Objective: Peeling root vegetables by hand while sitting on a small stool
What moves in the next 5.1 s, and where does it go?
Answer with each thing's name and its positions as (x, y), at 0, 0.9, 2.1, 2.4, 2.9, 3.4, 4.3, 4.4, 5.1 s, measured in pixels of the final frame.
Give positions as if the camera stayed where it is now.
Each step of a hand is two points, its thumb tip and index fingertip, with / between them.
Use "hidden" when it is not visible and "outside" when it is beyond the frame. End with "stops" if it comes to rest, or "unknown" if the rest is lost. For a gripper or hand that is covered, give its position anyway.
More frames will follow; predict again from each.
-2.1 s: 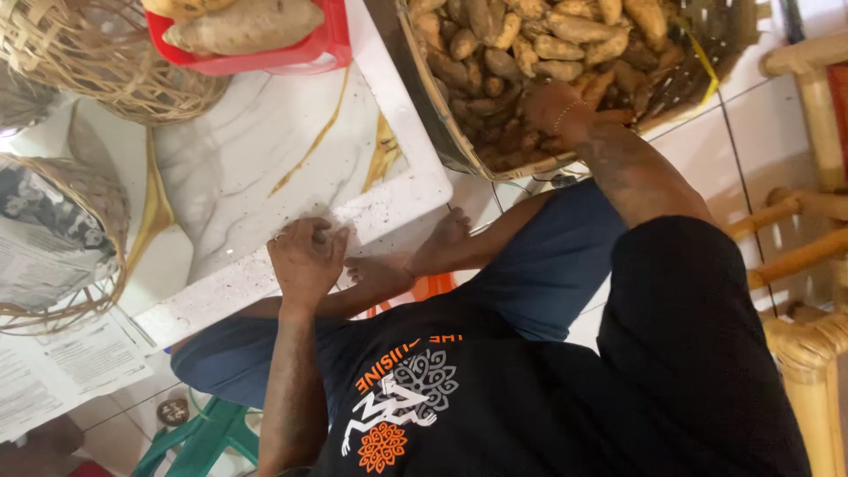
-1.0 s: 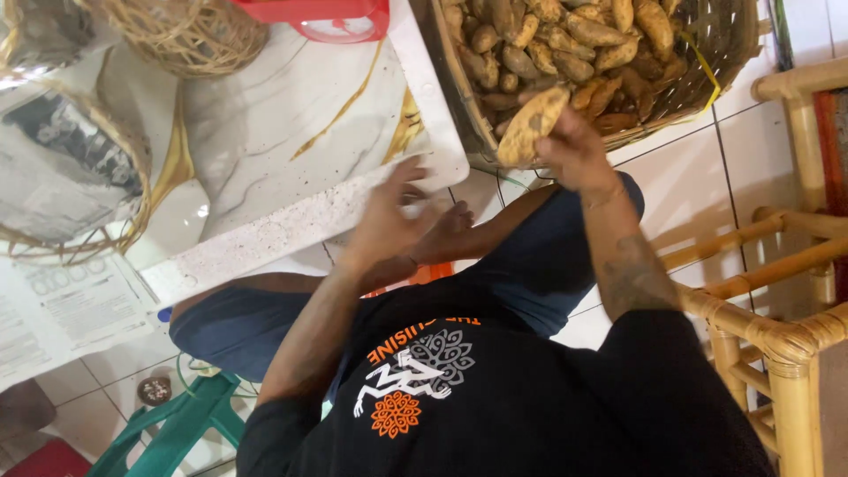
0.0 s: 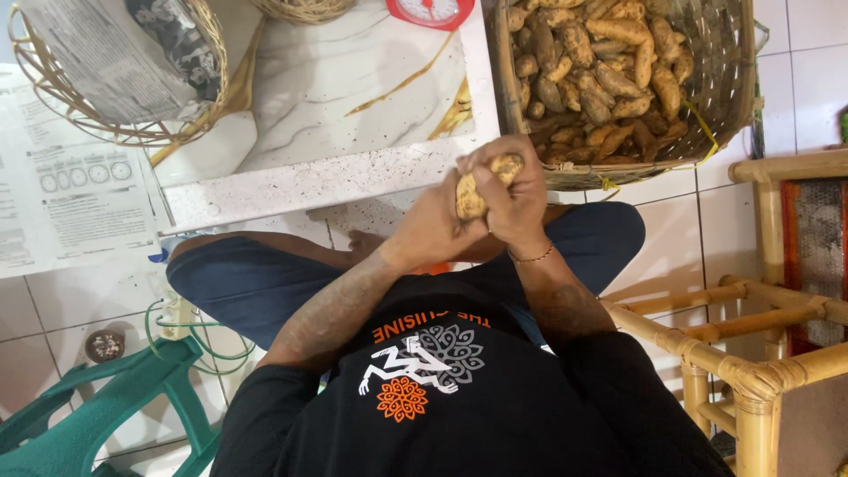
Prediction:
dirty yellow sweet potato: (485, 187) (471, 178) (466, 189) (463, 191) (463, 189) (455, 188) (463, 191) (460, 189) (449, 187)
left hand: (493, 219)/(480, 197) (479, 210)/(457, 182) (478, 221)/(460, 198) (469, 217)/(456, 199) (469, 217)/(457, 198) (466, 216)/(442, 198) (465, 215)/(463, 228) (463, 213)/(460, 222) (459, 216)/(470, 211)
right hand: (479, 167)/(487, 157) (473, 172)/(473, 139) (486, 161)/(466, 162) (478, 166)/(462, 160) (494, 154)/(458, 145) (455, 186)/(460, 131) (499, 151)/(454, 160) (465, 170)/(455, 151) (470, 169)/(442, 150)

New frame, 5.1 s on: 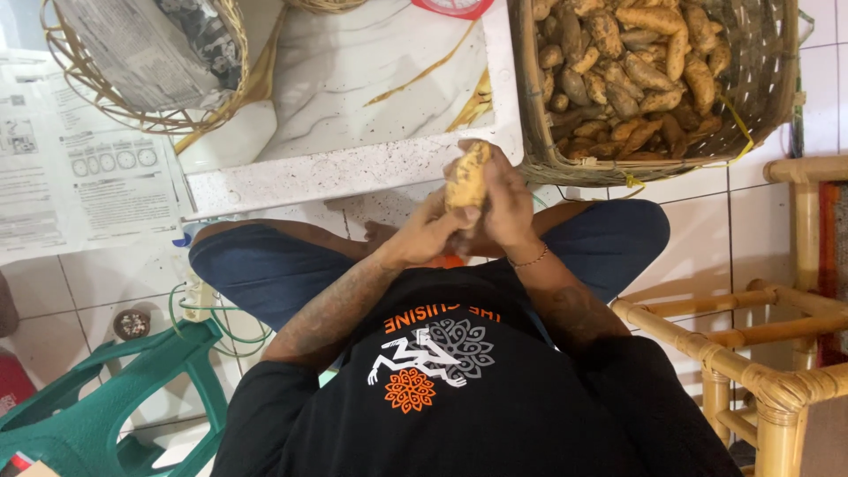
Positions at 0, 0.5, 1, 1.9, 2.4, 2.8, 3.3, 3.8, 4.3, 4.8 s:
left hand: (476, 210)/(487, 206) (482, 211)/(467, 154) (453, 188)/(468, 157) (455, 195)/(473, 174) (450, 192)/(472, 173) (449, 190)/(469, 172) (449, 182)/(473, 159) (446, 195)/(468, 179) (455, 190)/(469, 177) (458, 199)/(468, 167)
right hand: (489, 163)/(460, 143) (493, 167)/(459, 147) (455, 206)/(454, 142) (453, 215)/(461, 165) (456, 208)/(455, 162) (460, 217)/(457, 169) (452, 198)/(456, 161) (469, 221)/(451, 159) (486, 185)/(446, 136) (483, 166)/(449, 149)

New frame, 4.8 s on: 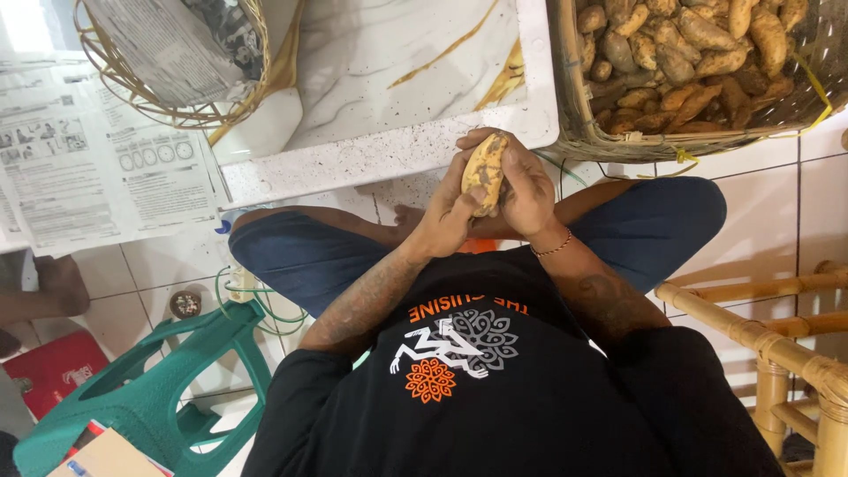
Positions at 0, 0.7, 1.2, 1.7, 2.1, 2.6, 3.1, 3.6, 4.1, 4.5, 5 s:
dirty yellow sweet potato: (484, 172) (481, 185) (481, 183) (482, 182) (478, 180) (477, 178) (478, 178) (476, 179) (470, 187) stops
left hand: (483, 185)/(494, 149) (483, 200)/(493, 168) (460, 170)/(495, 160) (469, 175)/(498, 164) (468, 167)/(487, 163) (486, 192)/(490, 163) (477, 212)/(487, 149) (489, 215)/(491, 161) (478, 215)/(481, 171) (475, 223)/(479, 171) (479, 222)/(484, 174)
right hand: (510, 148)/(474, 130) (497, 164)/(462, 148) (494, 161)/(462, 142) (496, 165)/(462, 144) (489, 174)/(458, 149) (496, 174)/(457, 154) (488, 171)/(476, 127) (470, 162)/(461, 147) (467, 163)/(456, 164) (470, 179)/(448, 159) (480, 186)/(449, 152)

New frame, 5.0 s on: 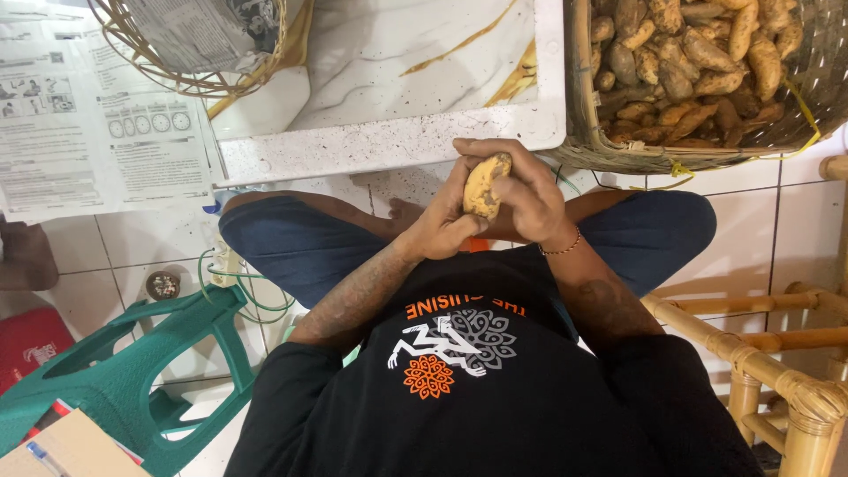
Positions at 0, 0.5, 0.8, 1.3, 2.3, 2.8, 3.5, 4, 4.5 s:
dirty yellow sweet potato: (485, 186) (487, 172) (488, 172) (485, 170) (495, 169) (495, 166) (502, 139) (500, 110) (524, 101)
left hand: (488, 217)/(496, 169) (488, 189)/(493, 152) (493, 192)/(494, 141) (482, 173)/(495, 143) (484, 175)/(500, 144) (498, 189)/(504, 142) (502, 165)/(509, 119) (484, 111)/(507, 79) (518, 115)/(525, 45)
right hand: (498, 178)/(468, 142) (509, 141)/(482, 130) (513, 135)/(488, 130) (511, 137)/(485, 132) (525, 136)/(495, 129) (522, 131)/(491, 126) (530, 137)/(500, 107) (535, 161)/(534, 93) (523, 165)/(557, 96)

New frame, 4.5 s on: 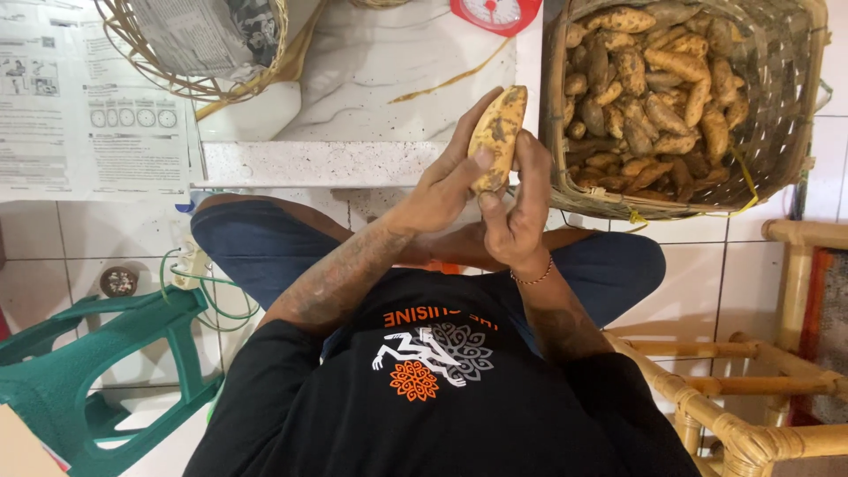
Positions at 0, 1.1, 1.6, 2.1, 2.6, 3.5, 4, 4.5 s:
dirty yellow sweet potato: (496, 139) (447, 142) (478, 150) (483, 147) (484, 151) (488, 160) (472, 154) (464, 153)
left hand: (489, 150)/(500, 91) (469, 176)/(453, 99) (487, 201)/(483, 112) (502, 180)/(493, 107) (491, 182)/(492, 110) (472, 168)/(496, 128) (463, 164)/(478, 122) (448, 156)/(461, 114)
right hand: (491, 196)/(525, 138) (445, 214)/(479, 138) (466, 224)/(510, 143) (481, 216)/(513, 138) (490, 215)/(516, 143) (517, 155)/(517, 109) (489, 190)/(488, 119) (464, 200)/(472, 136)

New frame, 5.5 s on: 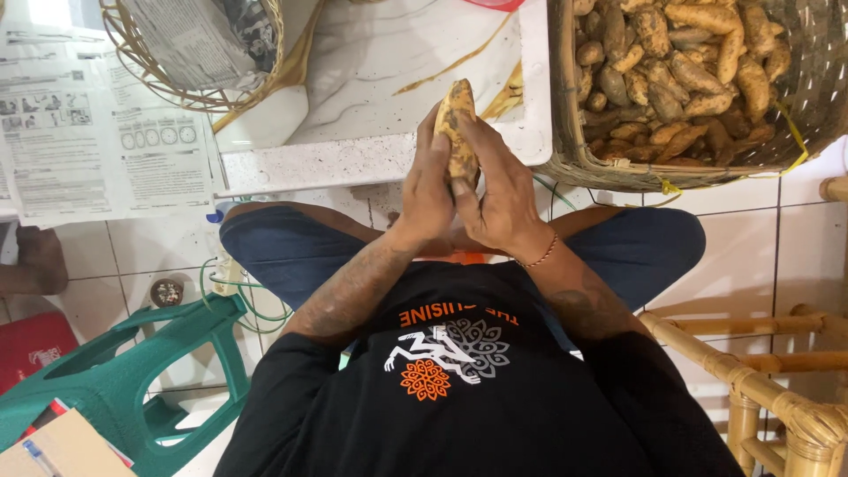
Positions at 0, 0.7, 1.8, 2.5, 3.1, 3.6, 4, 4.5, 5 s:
dirty yellow sweet potato: (457, 131) (464, 128) (458, 125) (461, 128) (483, 133) (479, 141) (478, 139) (490, 138) (495, 139)
left hand: (443, 140)/(450, 94) (435, 127)/(473, 156) (432, 120)/(468, 112) (439, 133)/(467, 113) (458, 134)/(479, 105) (465, 160)/(479, 101) (467, 166)/(474, 112) (476, 164)/(491, 111) (480, 160)/(495, 106)
right hand: (455, 180)/(457, 113) (455, 164)/(469, 122) (461, 159)/(474, 136) (474, 151)/(479, 138) (503, 124)/(507, 90) (506, 82)/(499, 97) (491, 81)/(490, 89) (515, 75)/(508, 94) (521, 73)/(514, 85)

